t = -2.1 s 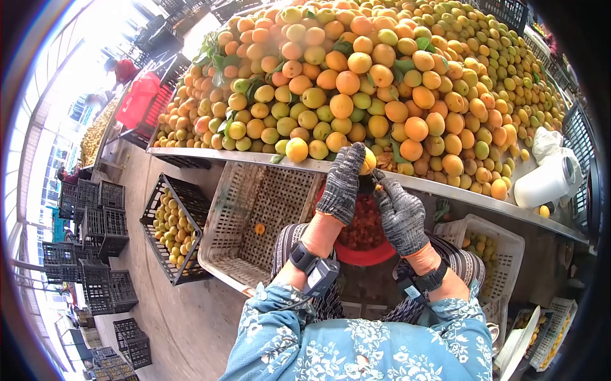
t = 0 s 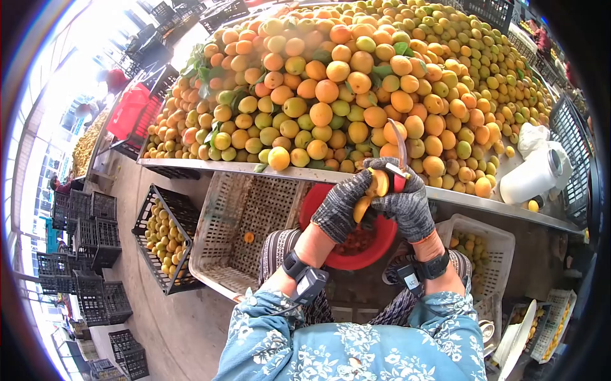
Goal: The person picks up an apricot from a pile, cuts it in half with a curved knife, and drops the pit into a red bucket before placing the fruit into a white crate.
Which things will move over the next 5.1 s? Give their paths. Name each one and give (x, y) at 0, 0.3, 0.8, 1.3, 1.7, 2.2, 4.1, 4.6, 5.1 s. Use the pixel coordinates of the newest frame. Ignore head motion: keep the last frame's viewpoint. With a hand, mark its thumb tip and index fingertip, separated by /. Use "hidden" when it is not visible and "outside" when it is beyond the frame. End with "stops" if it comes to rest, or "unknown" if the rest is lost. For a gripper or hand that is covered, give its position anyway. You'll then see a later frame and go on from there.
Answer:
curved knife with red handle: (401, 164) (424, 149) (464, 152) (443, 164) (440, 161) (424, 159) (370, 173) (401, 162) (392, 166)
orange-yellow apricot: (376, 187) (364, 187) (387, 208) (386, 207) (384, 208) (382, 211) (354, 195) (269, 210) (262, 233)
left hand: (368, 191)/(373, 180) (366, 191)/(371, 179) (402, 229)/(401, 190) (404, 222)/(397, 192) (398, 222)/(392, 198) (397, 223)/(392, 197) (358, 178)/(361, 174) (276, 200)/(278, 188) (293, 162)/(268, 151)
right hand: (374, 200)/(377, 162) (398, 176)/(396, 164) (436, 155)/(424, 151) (404, 169)/(402, 164) (406, 165)/(404, 163) (394, 165)/(392, 164) (364, 186)/(365, 177) (381, 197)/(372, 177) (378, 187)/(370, 177)

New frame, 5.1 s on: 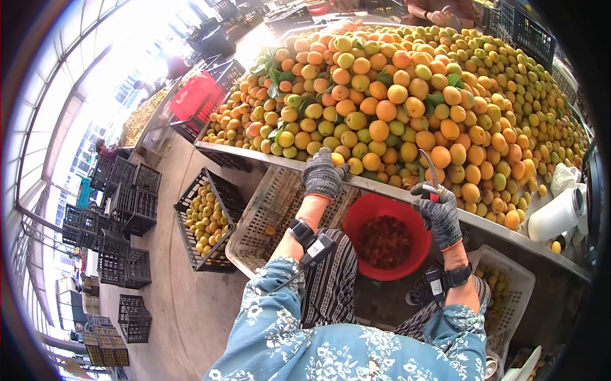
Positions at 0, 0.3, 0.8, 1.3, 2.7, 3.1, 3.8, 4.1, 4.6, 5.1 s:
curved knife with red handle: (434, 184) (430, 177) (419, 185) (414, 187) (411, 190) (410, 190) (414, 190) (411, 189) (417, 191) (417, 191)
yellow apricot: (335, 160) (374, 161) (398, 165) (394, 169) (404, 178) (401, 176) (405, 176) (400, 171) (406, 177) (408, 177)
left hand: (349, 169)/(328, 155) (367, 160)/(374, 145) (385, 156)/(399, 154) (379, 154)/(400, 159) (398, 167)/(403, 169) (403, 165)/(402, 162) (411, 172)/(408, 158) (404, 167)/(403, 163) (413, 173)/(411, 167) (408, 170)/(412, 172)
right hand: (420, 200)/(414, 191) (425, 189)/(422, 179) (422, 195)/(419, 191) (415, 199)/(411, 194) (407, 199)/(406, 196) (407, 200)/(407, 196) (409, 198)/(409, 197) stops

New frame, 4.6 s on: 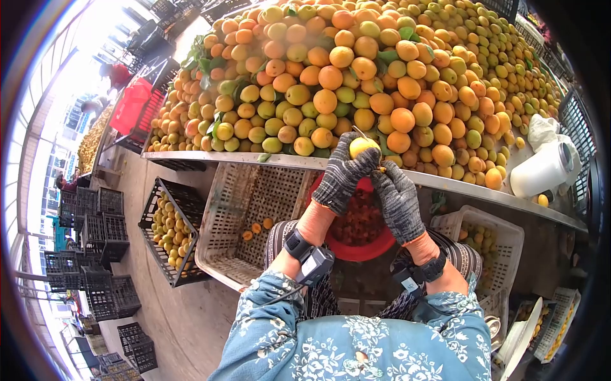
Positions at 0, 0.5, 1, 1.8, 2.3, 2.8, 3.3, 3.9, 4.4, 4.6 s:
curved knife with red handle: (380, 165) (380, 165) (377, 167) (372, 169) (372, 167) (408, 146) (421, 143) (436, 151) (483, 139) (485, 144)
yellow apricot: (364, 150) (367, 151) (366, 152) (364, 155) (368, 158) (359, 153) (391, 170) (382, 163) (395, 195) (407, 203)
left hand: (372, 145)/(369, 138) (365, 142)/(370, 143) (354, 138)/(359, 139) (368, 143)/(370, 143) (360, 148)/(370, 147) (347, 135)/(365, 146) (387, 152)/(394, 158) (355, 139)/(377, 144) (384, 161)/(400, 174) (402, 183)/(411, 184)
right hand: (374, 175)/(373, 172) (374, 174)/(375, 168) (373, 177)/(375, 169) (372, 180)/(377, 169) (368, 178)/(361, 168) (390, 170)/(395, 157) (388, 181)/(389, 157) (407, 180)/(399, 154) (460, 141)/(450, 136) (467, 142)/(452, 142)

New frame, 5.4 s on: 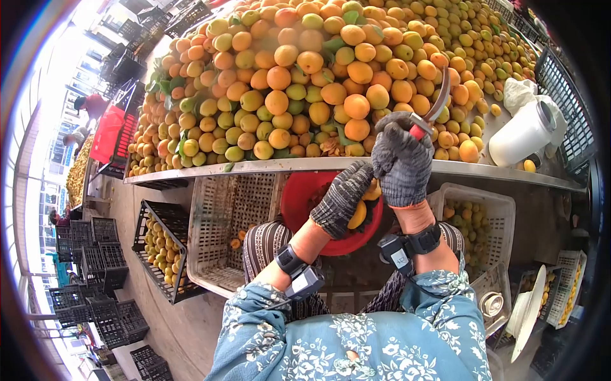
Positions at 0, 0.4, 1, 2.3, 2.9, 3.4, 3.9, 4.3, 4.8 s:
curved knife with red handle: (427, 119) (422, 115) (342, 142) (363, 140) (370, 134) (344, 139) (332, 145) (327, 137) (335, 139)
yellow apricot: (367, 198) (361, 193) (335, 190) hidden hidden hidden hidden hidden hidden
yellow apricot with leaf: (279, 138) (279, 138) (279, 138) (279, 138) (283, 134) (309, 128) (303, 134) (312, 138) (319, 135)
left hand: (368, 180)/(375, 172) (354, 162)/(367, 174) (328, 152)/(334, 153) (259, 159)/(247, 144) (287, 149)/(273, 122) (307, 137)/(309, 111) (307, 142)/(306, 116) (320, 138)/(314, 126) (323, 135)/(323, 125)
right hand: (393, 124)/(384, 125) (403, 116)/(388, 121) (338, 156)/(338, 145) (353, 162)/(345, 150) (352, 157)/(349, 144) (352, 148)/(347, 148) (337, 159)/(333, 159) (332, 155)/(327, 156) (338, 155)/(337, 151)

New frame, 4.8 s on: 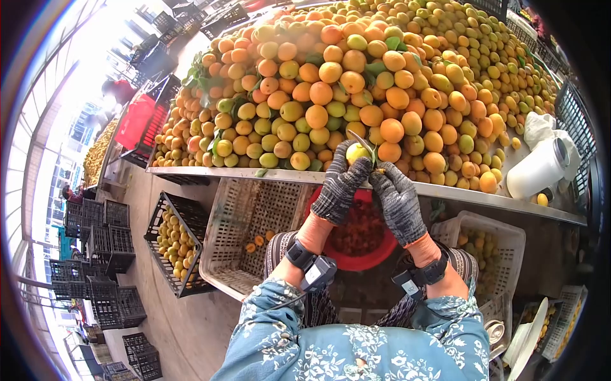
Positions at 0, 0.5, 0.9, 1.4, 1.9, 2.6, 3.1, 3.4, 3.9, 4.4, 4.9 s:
curved knife with red handle: (373, 160) (368, 167) (371, 169) (369, 169) (367, 174) (373, 167) (378, 166) (377, 167) (368, 172) (377, 170) (372, 172)
yellow apricot with leaf: (358, 154) (349, 153) (363, 160) (357, 161) (355, 160) (362, 158) (367, 153) (364, 156) (349, 144) (365, 157) (362, 159)
left hand: (363, 155)/(363, 146) (358, 152)/(353, 145) (349, 156)/(361, 154) (361, 157)/(360, 150) (343, 151)/(349, 147) (354, 146)/(357, 142) (359, 171)/(355, 163) (361, 151)/(365, 144) (331, 140)/(342, 141) (354, 147)/(364, 146) (352, 149)/(355, 146)
right hand: (375, 175)/(373, 172) (370, 180)/(366, 180) (371, 177)/(370, 172) (368, 183)/(365, 183) (366, 184)/(365, 176) (368, 185)/(367, 179) (374, 175)/(368, 171) (374, 178)/(370, 170) (370, 186)/(371, 180) (373, 177)/(370, 171) (365, 187)/(364, 175)

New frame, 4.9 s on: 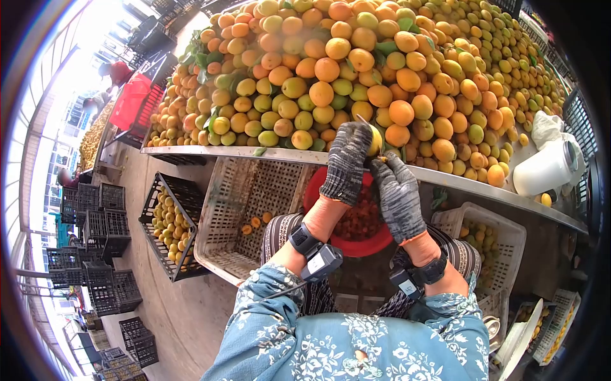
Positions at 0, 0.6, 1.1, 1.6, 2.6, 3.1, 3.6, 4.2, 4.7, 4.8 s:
curved knife with red handle: (381, 154) (370, 156) (364, 158) (372, 157) (370, 158) (370, 155) (368, 151) (400, 137) (420, 133) (422, 133)
yellow apricot with leaf: (370, 140) (356, 133) (355, 137) (366, 138) (357, 138) (364, 147) (369, 147) (383, 156) (390, 163) (391, 166)
left hand: (360, 128)/(363, 126) (340, 120)/(354, 122) (342, 125)/(355, 131) (353, 126)/(359, 125) (348, 125)/(361, 118) (364, 133)/(368, 129) (360, 136)/(374, 133) (378, 142)/(388, 136) (380, 154)/(392, 152) (380, 156)/(394, 156)
right hand: (373, 170)/(372, 157) (369, 171)/(373, 154) (361, 172)/(363, 160) (369, 168)/(373, 155) (370, 166)/(374, 151) (367, 167)/(367, 155) (372, 165)/(365, 157) (385, 164)/(391, 136) (389, 174)/(388, 148) (393, 174)/(390, 148)

